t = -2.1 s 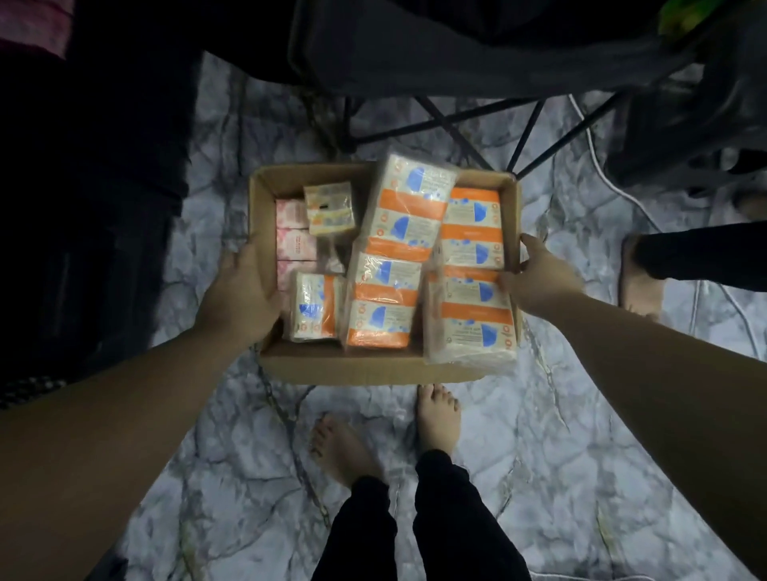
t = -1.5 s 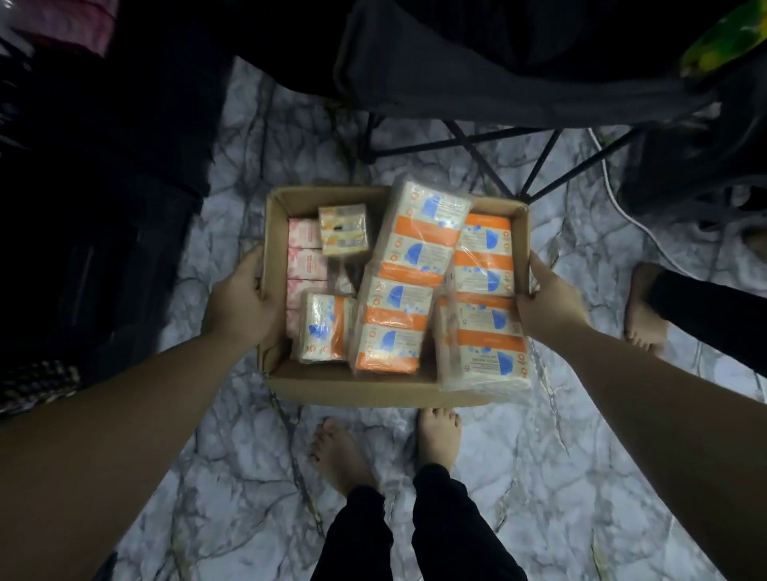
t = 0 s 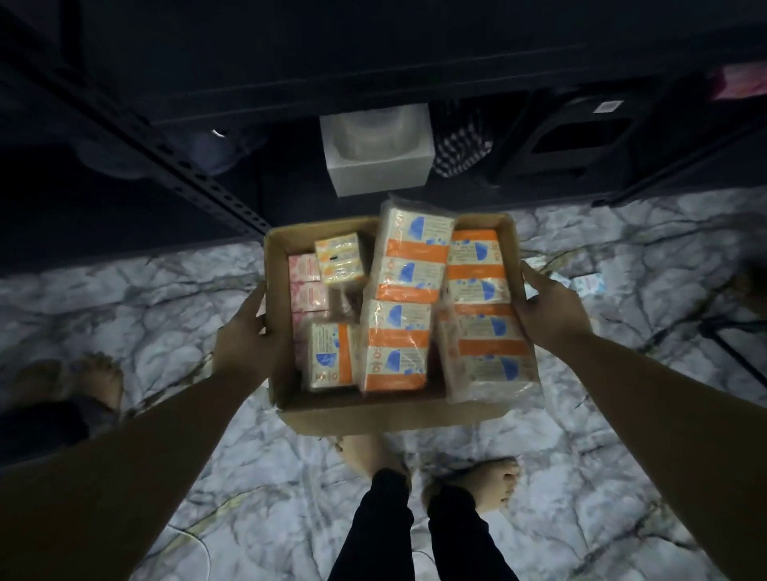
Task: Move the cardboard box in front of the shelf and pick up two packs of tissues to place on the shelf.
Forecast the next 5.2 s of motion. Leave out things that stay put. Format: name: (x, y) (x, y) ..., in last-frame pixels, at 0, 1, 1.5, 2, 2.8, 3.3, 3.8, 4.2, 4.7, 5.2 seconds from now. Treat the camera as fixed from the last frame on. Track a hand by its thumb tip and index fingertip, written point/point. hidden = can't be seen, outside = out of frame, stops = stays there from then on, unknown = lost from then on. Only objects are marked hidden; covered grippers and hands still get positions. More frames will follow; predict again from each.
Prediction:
orange-striped tissue multipack: (483, 315) (483, 315) (450, 315) (473, 314) hidden hidden hidden hidden hidden hidden
left hand: (280, 310)/(261, 277) (396, 314)/(380, 299) (392, 301)/(378, 291) (395, 300)/(365, 281) unknown
right hand: (516, 281)/(519, 260) (453, 299)/(478, 285) (442, 295)/(468, 286) (464, 292)/(478, 284) unknown

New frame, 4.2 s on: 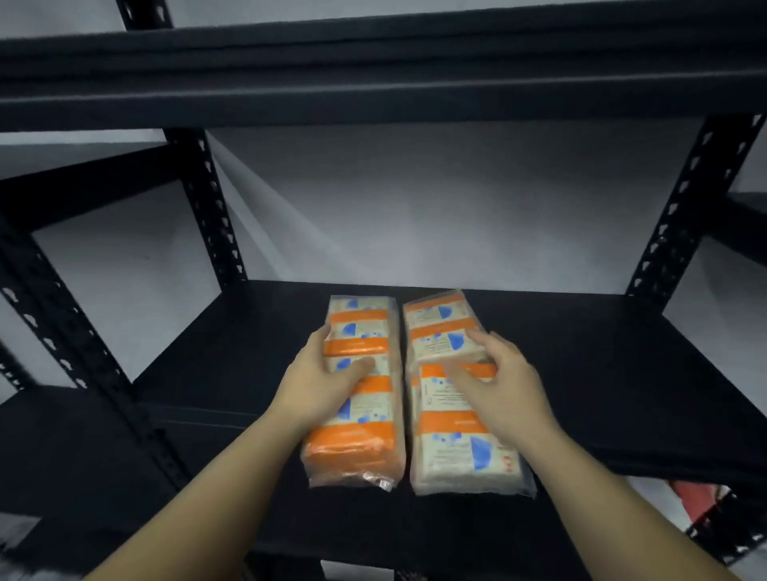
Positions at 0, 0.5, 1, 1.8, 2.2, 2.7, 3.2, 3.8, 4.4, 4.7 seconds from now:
orange-striped tissue multipack: (358, 383) (347, 378) (313, 355) (333, 330) stops
orange-striped tissue multipack: (458, 386) (437, 388) (462, 366) (550, 364) (550, 367) (541, 369) (540, 371) (541, 367) (535, 367) (535, 368)
left hand: (372, 355)/(337, 321) (387, 378)/(368, 328) (336, 364)/(361, 313) (526, 396)/(545, 338) (519, 380)/(536, 347) (477, 343)/(460, 324) (486, 389)/(493, 300) (493, 394)/(535, 322) (502, 388)/(523, 329) (486, 371)/(505, 324)
right hand: (449, 363)/(463, 327) (395, 397)/(438, 348) (483, 394)/(472, 341) (561, 406)/(571, 344) (556, 399)/(561, 359) (619, 380)/(659, 366) (577, 407)/(613, 339) (551, 418)/(557, 324) (551, 411)/(555, 338) (568, 413)/(581, 347)

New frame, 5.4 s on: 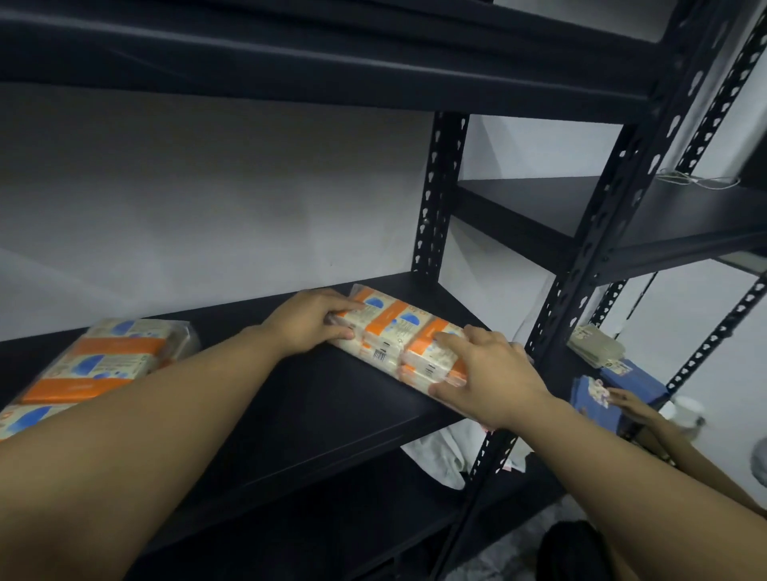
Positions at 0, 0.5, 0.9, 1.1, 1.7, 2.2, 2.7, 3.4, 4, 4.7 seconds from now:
orange-striped tissue multipack: (86, 383) (86, 383) (86, 383) (86, 383) (86, 383) (24, 436) (117, 424) (218, 400) (217, 405) (207, 424)
orange-striped tissue multipack: (410, 344) (415, 348) (423, 337) (423, 326) (425, 315) (428, 329) stops
left hand: (351, 335)/(362, 305) (335, 354)/(327, 300) (331, 360)/(315, 336) (331, 360)/(315, 335) (331, 361)/(315, 333) (205, 383)/(180, 329) (202, 401)/(176, 341) (213, 454)/(202, 353) (215, 448)/(210, 362) (156, 472)/(143, 405)
right hand: (430, 384)/(437, 329) (389, 372)/(375, 316) (395, 345)/(388, 302) (399, 329)/(393, 294) (395, 318)/(398, 283) (300, 380)/(310, 336) (300, 374)/(320, 339) (291, 402)/(316, 328) (276, 423)/(265, 336) (312, 413)/(318, 351)

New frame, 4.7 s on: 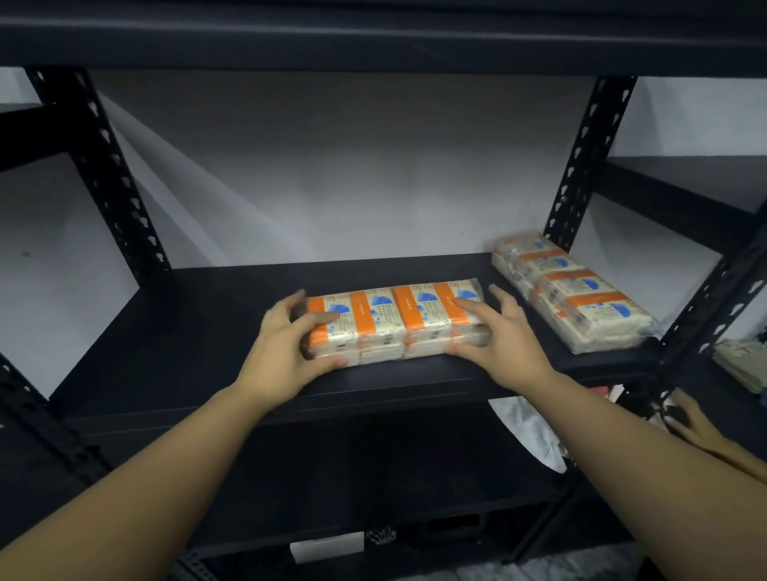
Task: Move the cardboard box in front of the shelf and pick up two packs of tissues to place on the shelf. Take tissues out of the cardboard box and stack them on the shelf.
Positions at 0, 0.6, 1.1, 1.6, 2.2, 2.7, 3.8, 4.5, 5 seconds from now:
orange-striped tissue multipack: (393, 323) (403, 323) (526, 245) (579, 240) (582, 253) stops
left hand: (342, 361)/(335, 314) (333, 347)/(340, 300) (446, 245)/(455, 213) (510, 228)/(514, 206) (515, 232)/(517, 214) (518, 229)/(521, 214) (449, 414)/(451, 370) outside outside
right hand: (450, 346)/(459, 298) (467, 355)/(484, 308) (591, 281)/(616, 254) (607, 285)/(633, 267) (597, 301)/(625, 274) (596, 303)/(632, 271) (504, 475)/(526, 449) outside outside

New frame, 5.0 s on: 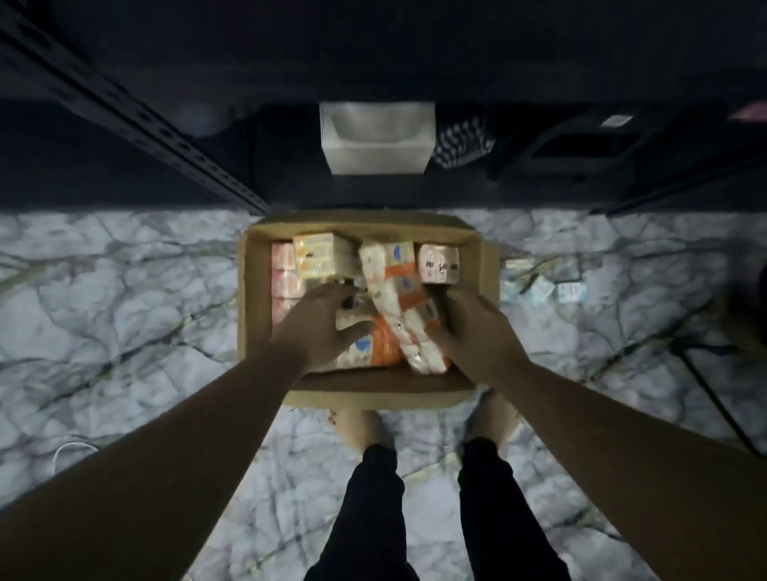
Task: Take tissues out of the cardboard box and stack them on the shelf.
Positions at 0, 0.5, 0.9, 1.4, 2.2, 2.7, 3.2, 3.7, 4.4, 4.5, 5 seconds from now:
orange-striped tissue multipack: (404, 307) (403, 301) (409, 305) (450, 291) hidden hidden hidden hidden hidden hidden hidden
tissue multipack with wide orange end: (354, 343) (347, 344) (331, 348) (289, 378) hidden hidden hidden hidden hidden hidden hidden
left hand: (371, 327)/(359, 291) (356, 334)/(353, 313) (337, 333)/(342, 308) (277, 366)/(288, 319) unknown
right hand: (421, 327)/(440, 304) (382, 312)/(420, 286) (397, 306)/(413, 287) (434, 310)/(447, 270) unknown

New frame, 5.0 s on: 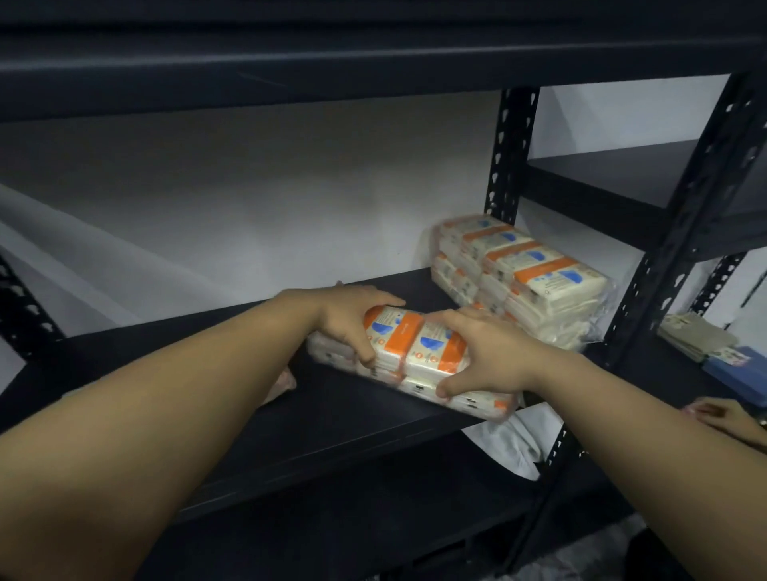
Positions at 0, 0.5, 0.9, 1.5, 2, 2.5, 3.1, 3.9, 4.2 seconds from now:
orange-striped tissue multipack: (518, 260) (518, 260) (518, 260) (518, 260) (518, 260) (518, 260) (518, 260) (528, 278) (522, 278)
orange-striped tissue multipack: (413, 356) (408, 356) (410, 354) (405, 354) (461, 237) (543, 216) (536, 227) (535, 233) (532, 234)
left hand: (369, 362)/(401, 303) (369, 364)/(394, 305) (341, 353)/(352, 306) (331, 343)/(339, 315) (375, 227)/(370, 212) (465, 193)/(459, 181) (461, 204)/(459, 190) (457, 222)/(463, 235) (457, 225)/(461, 240)
right hand: (439, 392)/(424, 315) (435, 397)/(434, 331) (469, 403)/(490, 346) (475, 408)/(498, 360) (512, 278)/(538, 235) (571, 253)/(596, 223) (560, 275)/(586, 239) (543, 343)/(600, 307) (533, 342)/(592, 304)

